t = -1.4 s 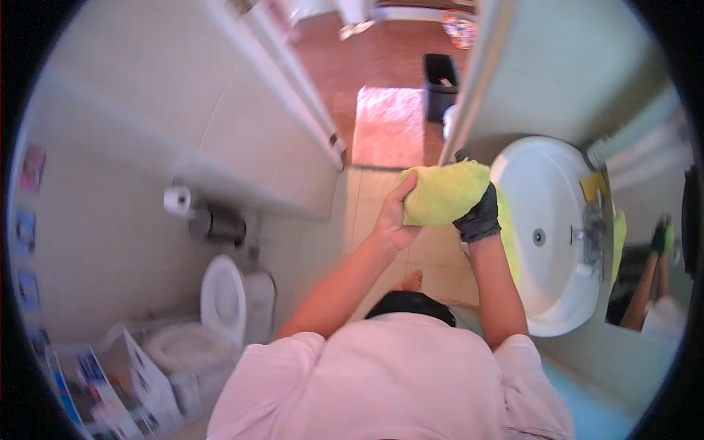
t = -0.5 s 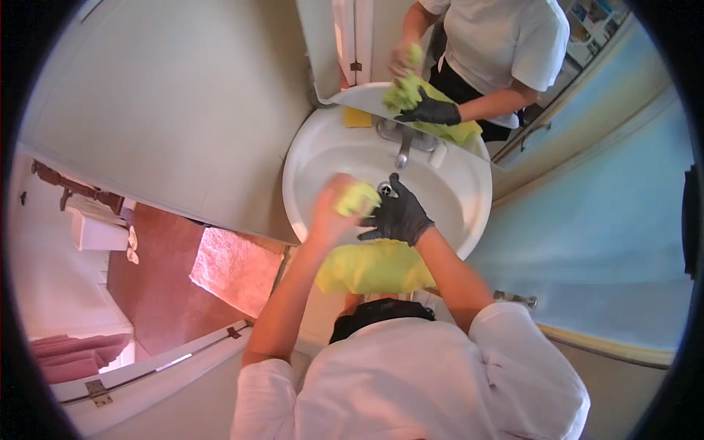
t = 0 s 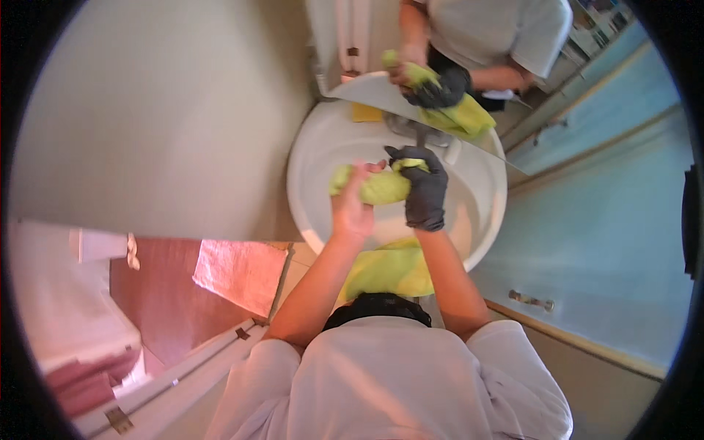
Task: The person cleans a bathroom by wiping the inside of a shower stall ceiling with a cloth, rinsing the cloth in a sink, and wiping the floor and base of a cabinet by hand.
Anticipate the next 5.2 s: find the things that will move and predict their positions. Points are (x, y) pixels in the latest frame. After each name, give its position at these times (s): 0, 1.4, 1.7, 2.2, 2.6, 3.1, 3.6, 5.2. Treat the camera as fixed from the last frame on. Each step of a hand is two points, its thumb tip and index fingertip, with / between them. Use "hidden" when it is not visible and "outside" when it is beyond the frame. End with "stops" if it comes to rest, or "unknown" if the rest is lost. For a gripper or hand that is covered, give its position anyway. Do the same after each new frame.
yellow-green cleaning cloth: (382, 185) (352, 141) (414, 202) (448, 389) (443, 436) (405, 424) (388, 387) (450, 314)
left hand: (369, 169)/(376, 166) (353, 123)/(360, 133) (411, 172)/(429, 167) (449, 383)/(456, 367) (449, 437)/(457, 439) (462, 408)/(485, 392) (473, 408)/(499, 399) (454, 339)/(457, 331)
right hand: (405, 170)/(403, 156) (349, 179)/(350, 170) (420, 217)/(447, 190) (459, 401)/(476, 401) outside (410, 420)/(421, 420) (415, 377)/(413, 368) (458, 325)/(449, 321)

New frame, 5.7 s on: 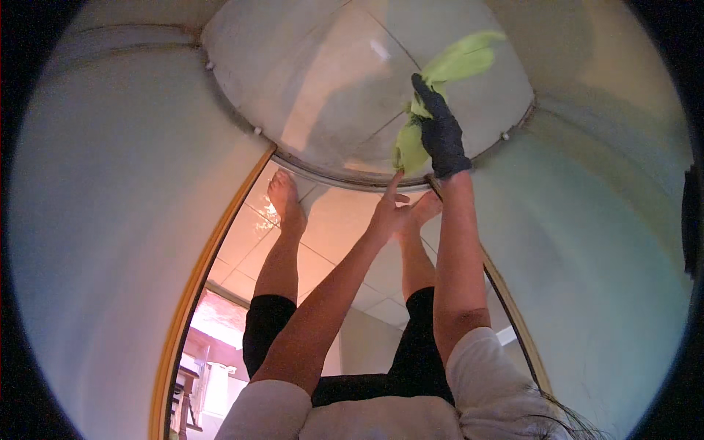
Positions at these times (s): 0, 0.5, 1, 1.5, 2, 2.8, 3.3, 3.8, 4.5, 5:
yellow-green cleaning cloth: (435, 93) (400, 75) (336, 123) (294, 57) (466, 96) outside (252, 32) (284, 11) (303, 14) (389, 141)
left hand: (409, 212)/(396, 173) (303, 173)/(297, 174) (304, 181)/(290, 181) (299, 184)/(293, 179) (313, 117)/(302, 128) (331, 88)/(323, 100) (328, 91)/(320, 102) (330, 83)/(321, 95) (331, 88)/(325, 97) (361, 242)/(359, 238)
right hand: (417, 119)/(418, 83) (395, 78)/(401, 60) (323, 142)/(305, 136) (290, 47)/(267, 45) (486, 90)/(497, 79) outside (238, 79)/(230, 84) (311, 2)/outside (272, 42)/(259, 27) (399, 126)/(393, 122)

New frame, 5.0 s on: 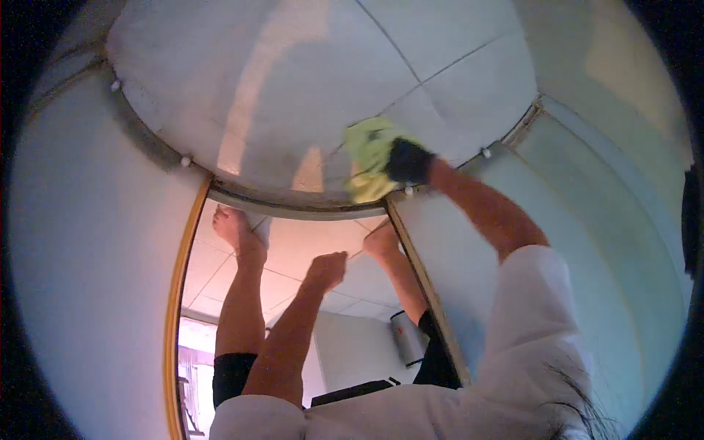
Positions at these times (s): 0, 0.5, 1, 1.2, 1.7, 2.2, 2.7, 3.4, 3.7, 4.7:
yellow-green cleaning cloth: (372, 157) (426, 63) (230, 47) (403, 7) (442, 138) (213, 168) (348, 255) outside hidden outside
left hand: (342, 266)/(341, 261) (317, 253)/(316, 250) (304, 238)/(303, 235) (285, 236)/(283, 236) (231, 199)/(234, 200) (229, 305)/(225, 301) (203, 373)/(202, 366) outside unknown
right hand: (384, 140)/(377, 133) (439, 87)/(422, 75) (250, 56)/(223, 60) (435, 34)/(425, 13) (368, 131)/(374, 122) (231, 199)/(221, 178) (338, 281)/(341, 269) outside unknown

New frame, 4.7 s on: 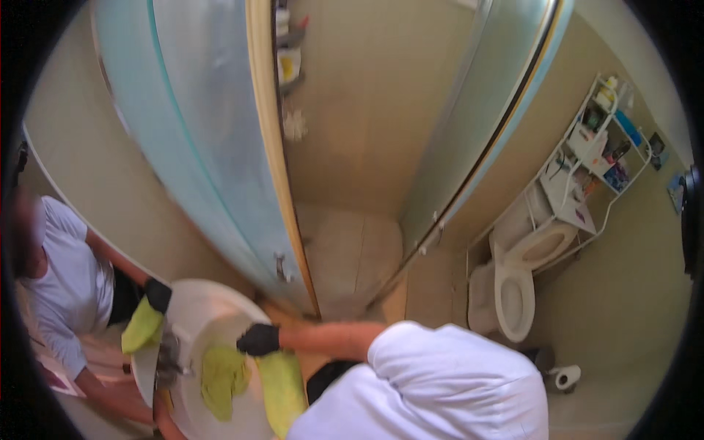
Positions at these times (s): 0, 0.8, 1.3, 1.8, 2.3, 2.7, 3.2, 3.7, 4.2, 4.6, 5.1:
yellow-green cleaning cloth: (283, 390) (283, 390) (283, 390) (283, 390) (284, 389) outside outside outside outside stops
left hand: (163, 360)/(158, 362) (168, 362)/(166, 363) (163, 378)/(166, 385) (248, 425)/(250, 431) (300, 415)/(295, 412) outside outside outside unknown
right hand: (249, 349)/(245, 348) (249, 349)/(249, 346) (243, 344)/(238, 341) (250, 340)/(245, 337) (263, 353)/(248, 359) (279, 421)/(251, 424) (339, 412)/(328, 413) (352, 370)/(345, 370) (344, 395)/(346, 388) (251, 403)/(251, 403) (216, 353)/(213, 333)

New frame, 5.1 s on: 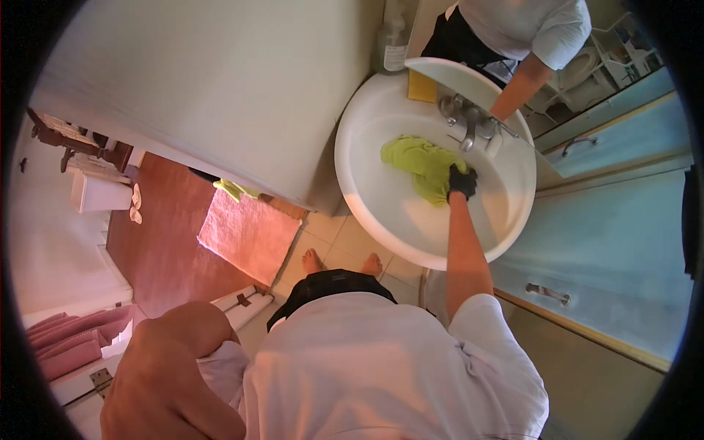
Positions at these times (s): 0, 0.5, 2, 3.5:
yellow-green cleaning cloth: (426, 165) (406, 149) (448, 177) (461, 177)
right hand: (454, 166)/(472, 170) (380, 144)/(397, 132) (411, 168)/(423, 155) (506, 191)/(507, 181)

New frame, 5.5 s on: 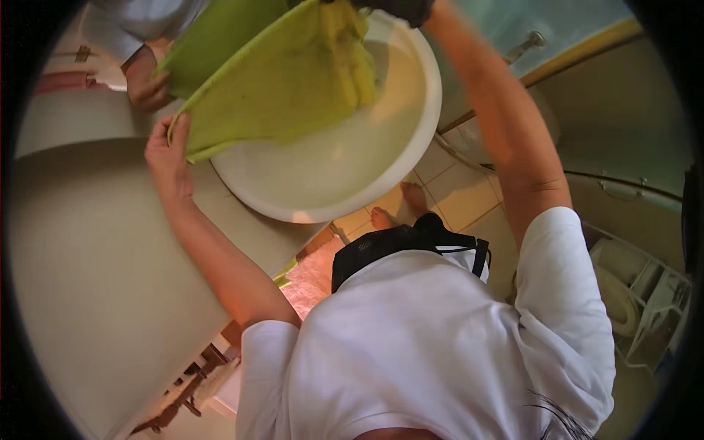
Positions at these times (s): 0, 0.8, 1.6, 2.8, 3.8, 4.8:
yellow-green cleaning cloth: (286, 82) (336, 132) (252, 84) (327, 108) (274, 89) (315, 132)
left hand: (185, 120)/(184, 119) (350, 168)/(347, 162) (163, 112)/(169, 117) (316, 129)/(316, 118) (184, 96)/(179, 90) (266, 140)/(286, 135)
right hand: outside (371, 139)/(364, 139) outside (350, 104)/(337, 98) outside (294, 113)/(288, 123)

